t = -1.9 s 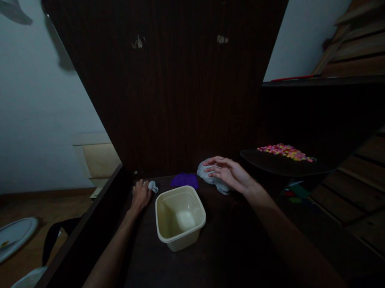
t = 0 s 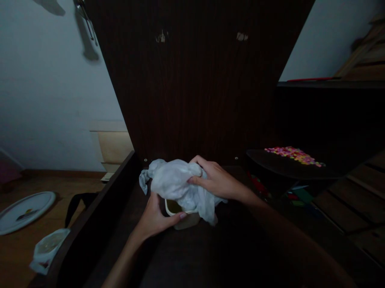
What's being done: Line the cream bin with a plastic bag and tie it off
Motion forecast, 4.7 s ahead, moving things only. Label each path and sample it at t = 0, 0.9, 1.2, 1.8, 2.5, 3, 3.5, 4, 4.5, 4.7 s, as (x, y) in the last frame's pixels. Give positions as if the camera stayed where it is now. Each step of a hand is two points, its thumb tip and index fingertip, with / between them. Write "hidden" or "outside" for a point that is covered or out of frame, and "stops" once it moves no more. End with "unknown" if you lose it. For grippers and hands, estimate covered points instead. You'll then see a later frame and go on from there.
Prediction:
large white plastic bag with crumpled paper: (182, 185) (194, 194) (192, 192) (185, 192) (185, 189) stops
left hand: (183, 212)/(161, 174) (183, 183)/(182, 167) (184, 174)/(188, 169) (182, 170)/(182, 174) (182, 173)/(178, 165) (185, 178)/(180, 166) (176, 172)/(175, 162) (182, 175)/(179, 165) stops
right hand: (186, 178)/(190, 172) (189, 171)/(186, 167) (191, 166)/(189, 163) (186, 177)/(184, 177) (189, 175)/(189, 175) (190, 179)/(195, 178) (193, 182)/(195, 180) (187, 177)/(186, 178) (189, 180)/(181, 180) (187, 183)/(185, 181)

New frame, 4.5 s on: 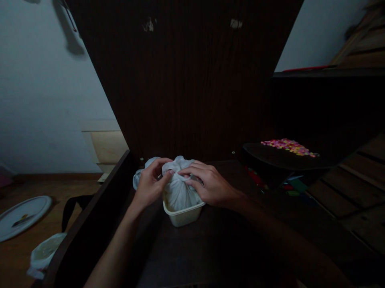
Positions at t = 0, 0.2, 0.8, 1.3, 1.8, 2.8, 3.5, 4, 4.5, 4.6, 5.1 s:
left hand: (175, 171)/(173, 164) (176, 171)/(172, 164) (173, 170)/(166, 162) (178, 174)/(171, 165) (170, 171)/(164, 159) (175, 176)/(175, 166) (175, 173)/(172, 166) (168, 171)/(162, 164) (171, 175)/(167, 166) (171, 176)/(168, 166) (167, 176)/(171, 163)
right hand: (186, 178)/(177, 178) (184, 180)/(182, 179) (189, 176)/(189, 182) (179, 176)/(181, 178) (193, 170)/(193, 176) (191, 177)/(185, 184) (181, 177)/(179, 178) (194, 176)/(187, 182) (181, 176)/(180, 178) (183, 174)/(182, 178) (193, 178)/(185, 182)

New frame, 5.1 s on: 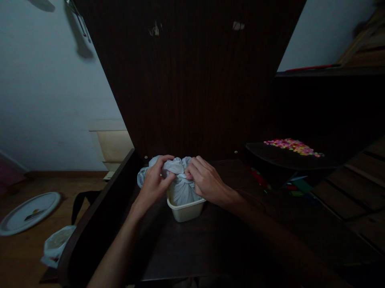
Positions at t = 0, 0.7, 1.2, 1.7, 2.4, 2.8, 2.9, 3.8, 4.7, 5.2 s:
left hand: (171, 172)/(174, 160) (179, 172)/(176, 162) (178, 170)/(176, 161) (177, 172)/(179, 170) (182, 174)/(179, 175) (177, 169)/(173, 171) (176, 168)/(171, 171) (177, 169)/(167, 163) (178, 169)/(173, 160) (169, 165)/(165, 162)
right hand: (196, 174)/(188, 179) (194, 168)/(193, 173) (188, 169)/(186, 170) (187, 173)/(183, 172) (192, 172)/(187, 180) (189, 174)/(185, 182) (189, 173)/(184, 180) (194, 172)/(182, 174) (184, 174)/(182, 174) (200, 168)/(200, 175)

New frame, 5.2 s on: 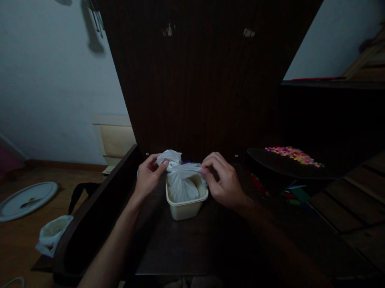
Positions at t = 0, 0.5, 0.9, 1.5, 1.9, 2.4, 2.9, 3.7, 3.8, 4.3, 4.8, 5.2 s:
large white plastic bag with crumpled paper: (181, 178) (180, 177) (180, 178) (182, 174) (178, 179) (185, 171) (188, 154) (185, 164) (186, 163) (190, 154) (203, 183) (202, 198)
left hand: (171, 162)/(167, 159) (171, 161)/(166, 159) (174, 163)/(167, 159) (170, 163)/(163, 160) (172, 162)/(166, 160) (174, 168)/(169, 160) (182, 171)/(182, 170) (153, 150)/(150, 137) (154, 151)/(152, 139) (182, 176)/(186, 169) (185, 152)/(188, 137) (194, 177)/(189, 178)
right hand: (202, 167)/(202, 174) (210, 158)/(208, 154) (189, 168)/(188, 173) (226, 145)/(227, 146) (181, 174)/(180, 170) (207, 137)/(205, 143) (182, 66)/(186, 89) (220, 144)/(223, 148) (223, 132)/(224, 134) (206, 104)/(214, 100) (206, 179)/(198, 183) (191, 159)/(193, 161)

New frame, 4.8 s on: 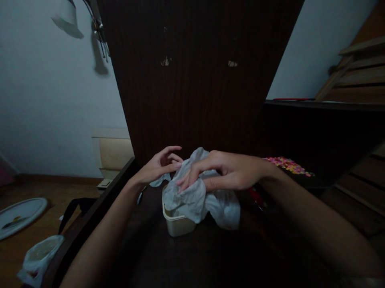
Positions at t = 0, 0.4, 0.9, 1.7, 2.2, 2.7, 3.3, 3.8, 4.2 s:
large white plastic bag with crumpled paper: (197, 196) (197, 211) (185, 178) (198, 172) (194, 171) (199, 173) (171, 173) (173, 164) (174, 171)
left hand: (181, 166)/(183, 151) (189, 189)/(185, 190) (176, 149)/(176, 142) (203, 181)/(192, 177) (202, 175)/(201, 185) (197, 175)/(187, 174) (139, 141)/(139, 150) (129, 149)/(128, 139) (150, 152)/(155, 139)
right hand: (198, 192)/(191, 196) (186, 173)/(188, 175) (195, 170)/(182, 142) (191, 145)/(193, 148) (189, 145)/(186, 137) (198, 142)/(193, 140) (194, 149)/(199, 151) (206, 139)/(206, 144) (185, 168)/(178, 148)

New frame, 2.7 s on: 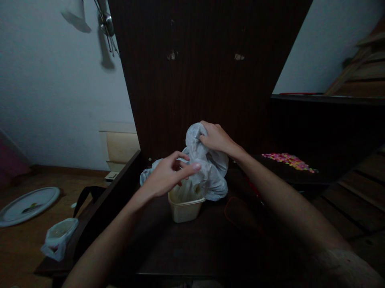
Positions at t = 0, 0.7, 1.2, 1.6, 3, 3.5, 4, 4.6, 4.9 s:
large white plastic bag with crumpled paper: (203, 164) (176, 164) (178, 156) (180, 160) (195, 199) (189, 203) (186, 189) (186, 195) (185, 194)
left hand: (201, 164)/(192, 164) (148, 132)/(148, 140) (137, 140)/(136, 131) (158, 141)/(163, 130) (179, 167)/(174, 173) (154, 210)/(154, 196) (167, 170)/(166, 173) unknown
right hand: (202, 136)/(197, 133) (198, 142)/(203, 145) (210, 133)/(210, 137) (190, 158)/(183, 140) unknown

